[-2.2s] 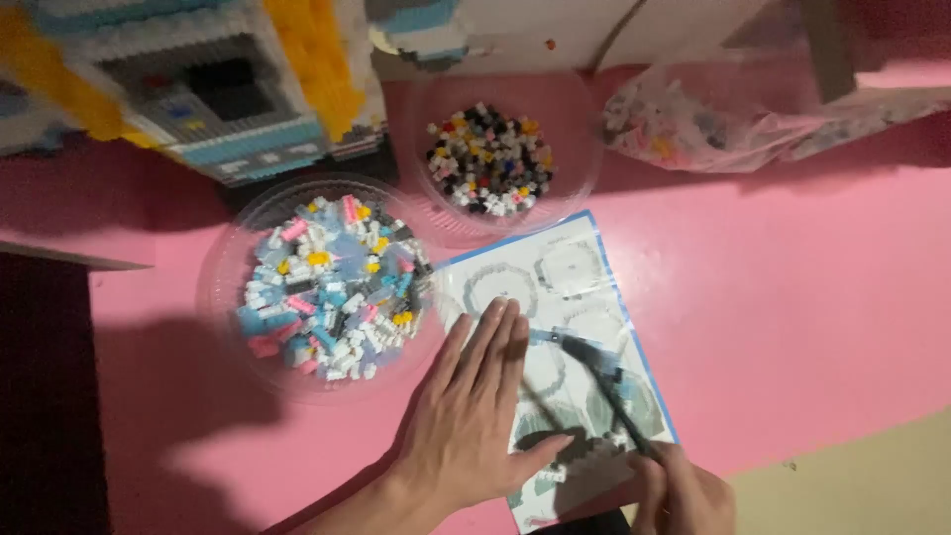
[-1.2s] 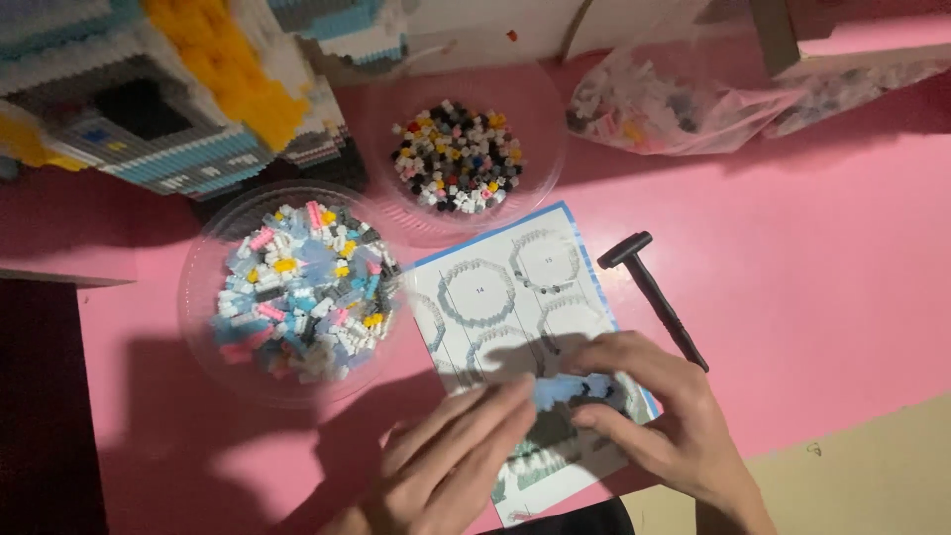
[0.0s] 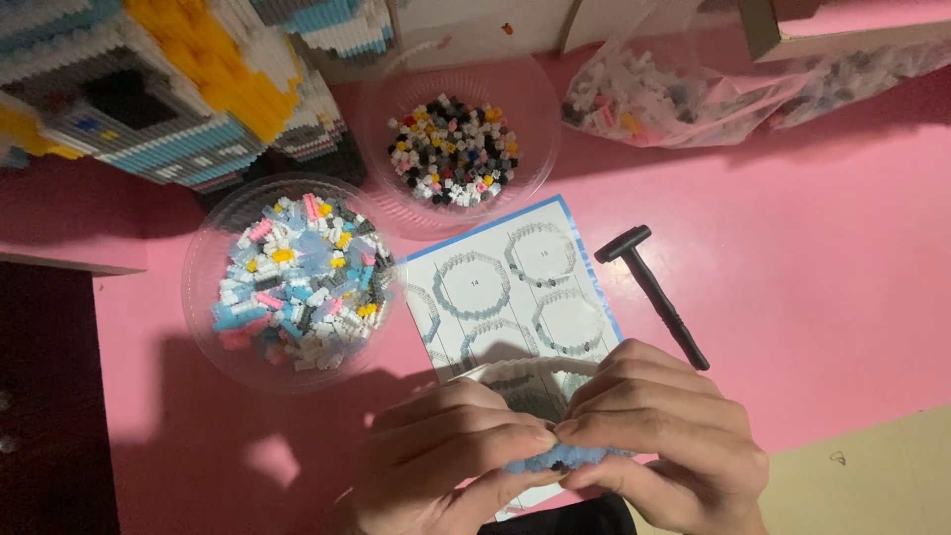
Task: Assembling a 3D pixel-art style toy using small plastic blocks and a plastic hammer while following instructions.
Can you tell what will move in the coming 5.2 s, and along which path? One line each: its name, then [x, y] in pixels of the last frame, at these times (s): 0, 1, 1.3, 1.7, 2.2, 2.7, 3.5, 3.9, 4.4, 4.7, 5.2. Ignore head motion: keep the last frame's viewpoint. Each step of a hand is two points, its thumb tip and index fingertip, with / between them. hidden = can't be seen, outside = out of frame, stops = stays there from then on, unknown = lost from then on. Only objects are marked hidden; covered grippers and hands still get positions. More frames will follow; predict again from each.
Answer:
blue and white block ring: [544, 416] [543, 419] [537, 414] [531, 418] [535, 432] [527, 426] [526, 420] [522, 424] [531, 413] [528, 415] [515, 409]
left hand: [556, 461]/[543, 438] [553, 469]/[534, 421] [527, 448]/[522, 425] [539, 477]/[515, 405] [520, 475]/[528, 440] [500, 457]/[521, 436] [509, 461]/[509, 434] [509, 466]/[507, 435] [523, 449]/[507, 422] [526, 449]/[507, 417] [522, 437]/[517, 434]
right hand: [563, 479]/[564, 431] [580, 457]/[571, 425] [577, 455]/[566, 418] [592, 459]/[582, 421] [546, 485]/[549, 443] [548, 484]/[538, 435] [552, 473]/[550, 425] [554, 470]/[549, 429] [594, 480]/[594, 393] [551, 454]/[555, 419] [546, 457]/[544, 431]

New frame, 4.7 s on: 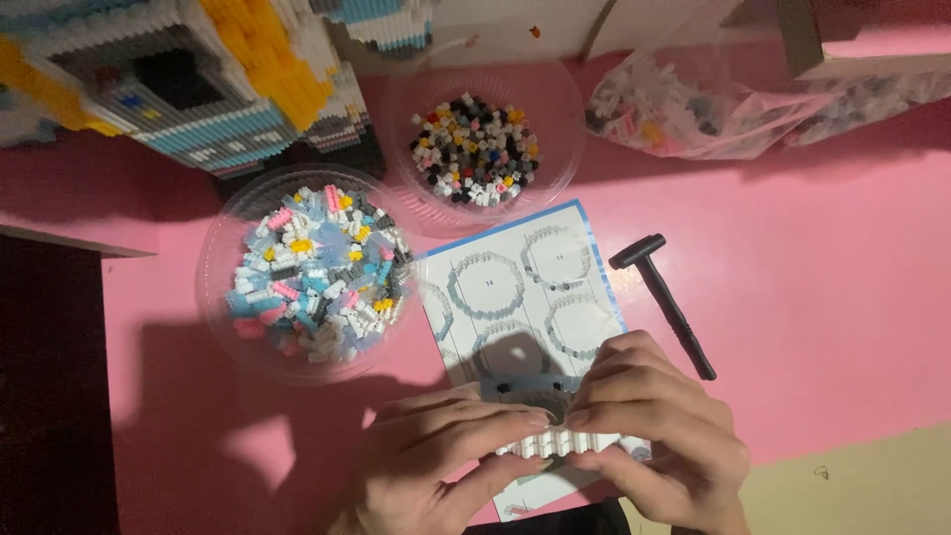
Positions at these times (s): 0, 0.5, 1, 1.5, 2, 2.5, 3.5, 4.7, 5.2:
left hand: [545, 451]/[531, 418] [545, 440]/[542, 436] [545, 449]/[544, 423] [537, 440]/[529, 410] [529, 449]/[529, 414] [549, 450]/[518, 385] [534, 460]/[517, 419] [520, 464]/[525, 444] [529, 455]/[523, 430]
right hand: [573, 457]/[576, 423] [571, 460]/[566, 434] [561, 467]/[566, 428] [588, 443]/[589, 417] [554, 449]/[555, 419] [592, 431]/[583, 405] [609, 447]/[600, 410] [571, 466]/[568, 437] [550, 472]/[556, 437]

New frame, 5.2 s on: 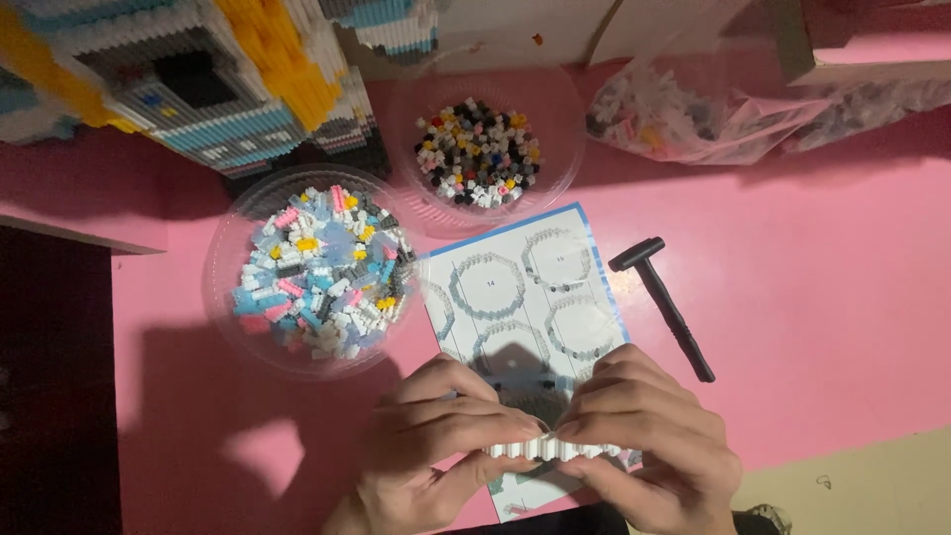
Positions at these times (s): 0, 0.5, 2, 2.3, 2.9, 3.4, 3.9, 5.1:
blue and white block ring: [544, 421] [552, 416] [549, 423] [540, 421] [544, 427] [548, 424] [553, 385] [570, 399]
left hand: [533, 451]/[527, 426] [518, 444]/[514, 398] [537, 450]/[526, 421] [537, 450]/[529, 420] [535, 443]/[530, 407] [547, 435]/[539, 414] [508, 365]/[499, 321] [529, 400]/[526, 347]
right hand: [554, 466]/[560, 433] [619, 444]/[612, 419] [577, 479]/[577, 424] [551, 466]/[550, 428] [577, 440]/[574, 407] [562, 438]/[566, 412] [593, 335]/[599, 328] [617, 355]/[616, 327]

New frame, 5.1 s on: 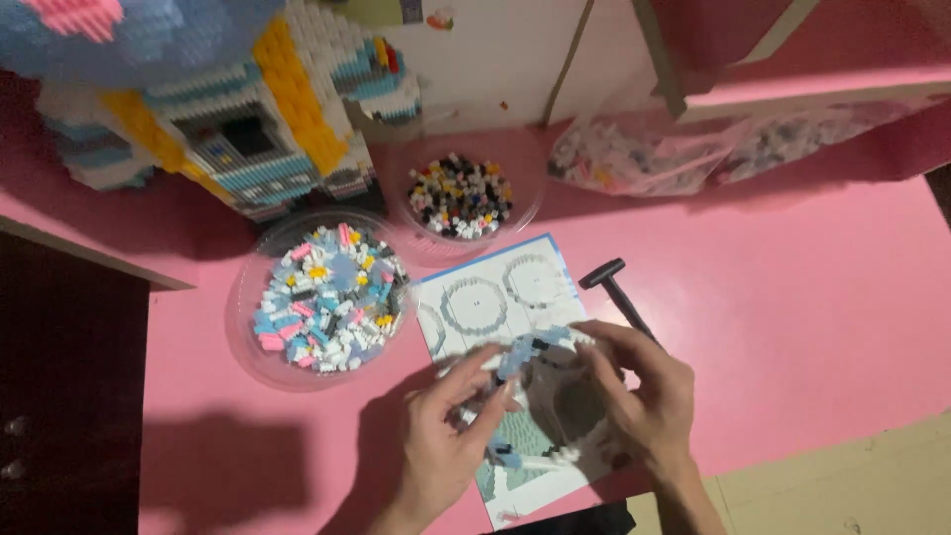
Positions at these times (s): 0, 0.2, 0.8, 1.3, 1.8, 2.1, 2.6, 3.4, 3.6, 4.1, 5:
small black plastic hammer: [632, 315] [632, 315] [632, 315] [632, 315] [649, 315] [651, 336] [559, 343] [515, 400] [518, 410] [550, 448] [635, 456]
blue and white block ring: [547, 398] [572, 389] [502, 314] [526, 383] [534, 365] stops
left hand: [506, 393]/[501, 346] [530, 396]/[555, 384] [454, 386]/[490, 336] [489, 429]/[489, 452] [523, 413]/[509, 312] [534, 412]/[505, 314] [544, 417]/[474, 308] [516, 438]/[470, 300] [517, 432]/[484, 307] [520, 448]/[483, 307] [514, 397]/[492, 303]
right hand: [581, 352]/[579, 328] [575, 311]/[567, 295] [635, 457]/[555, 224] [550, 460]/[577, 321] [679, 349]/[683, 338] [675, 402]/[675, 391] [591, 400]/[596, 407] [567, 456]/[567, 454] [569, 466]/[565, 463] [600, 493]/[601, 514] [674, 513]/[657, 531]

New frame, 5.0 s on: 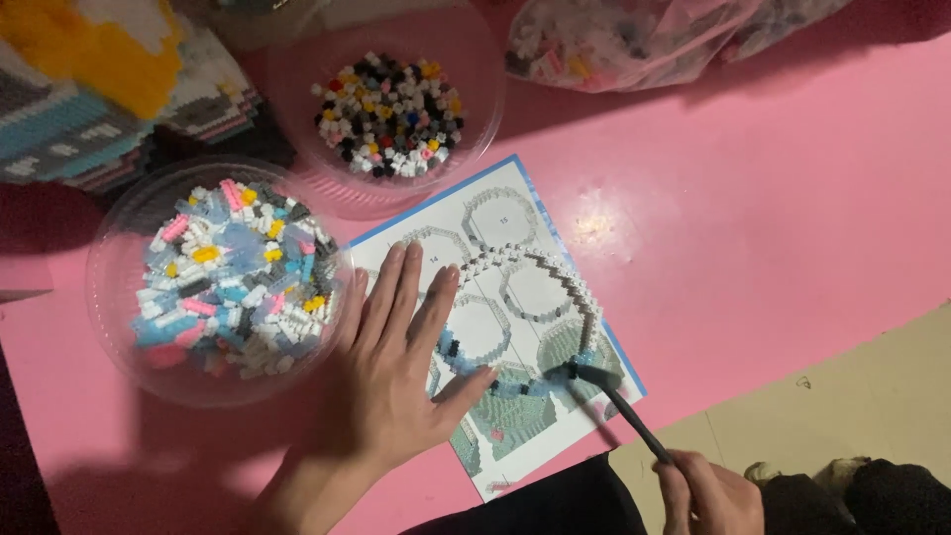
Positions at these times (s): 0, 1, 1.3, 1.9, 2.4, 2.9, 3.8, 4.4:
small black plastic hammer: [636, 425] [679, 259] stops
blue and white block ring: [520, 321] [520, 321] [511, 325] [529, 341] hidden hidden hidden hidden
left hand: [491, 372]/[452, 265] [498, 378]/[453, 274] [496, 376]/[454, 273] [508, 425]/[454, 318] unknown
right hand: [671, 460]/[652, 475] [568, 396]/[606, 302] [554, 401]/[560, 353] [570, 423]/[628, 286] unknown

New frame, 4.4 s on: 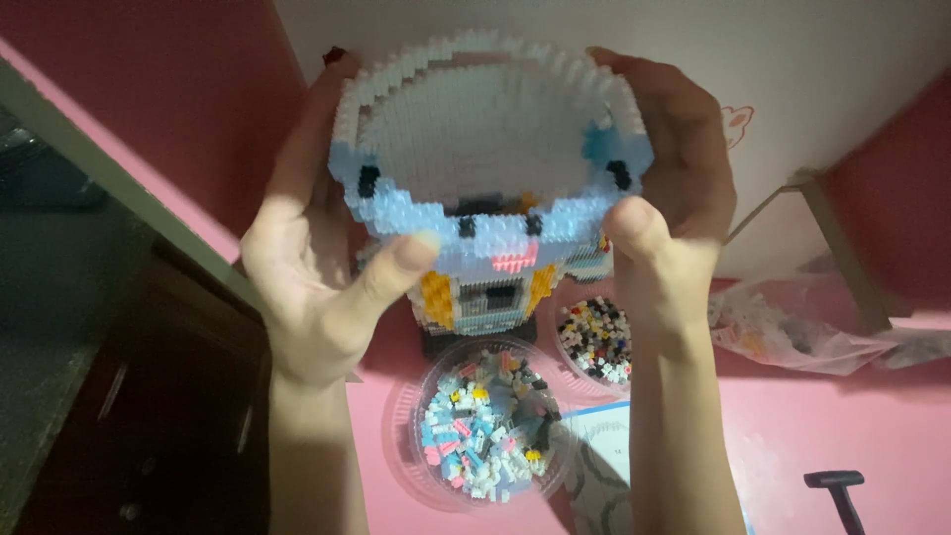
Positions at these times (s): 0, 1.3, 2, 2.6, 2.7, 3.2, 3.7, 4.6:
left hand: [421, 236]/[335, 75] [407, 216]/[348, 102] [402, 212]/[339, 92] [409, 222]/[344, 96] [408, 221]/[343, 92] [408, 217]/[348, 94] stops
right hand: [623, 216]/[632, 77] [627, 180]/[598, 77] [620, 173]/[590, 76] [617, 173]/[591, 80] [617, 177]/[593, 82] [619, 179]/[589, 84] [527, 288]/[551, 174] [502, 282]/[508, 211]

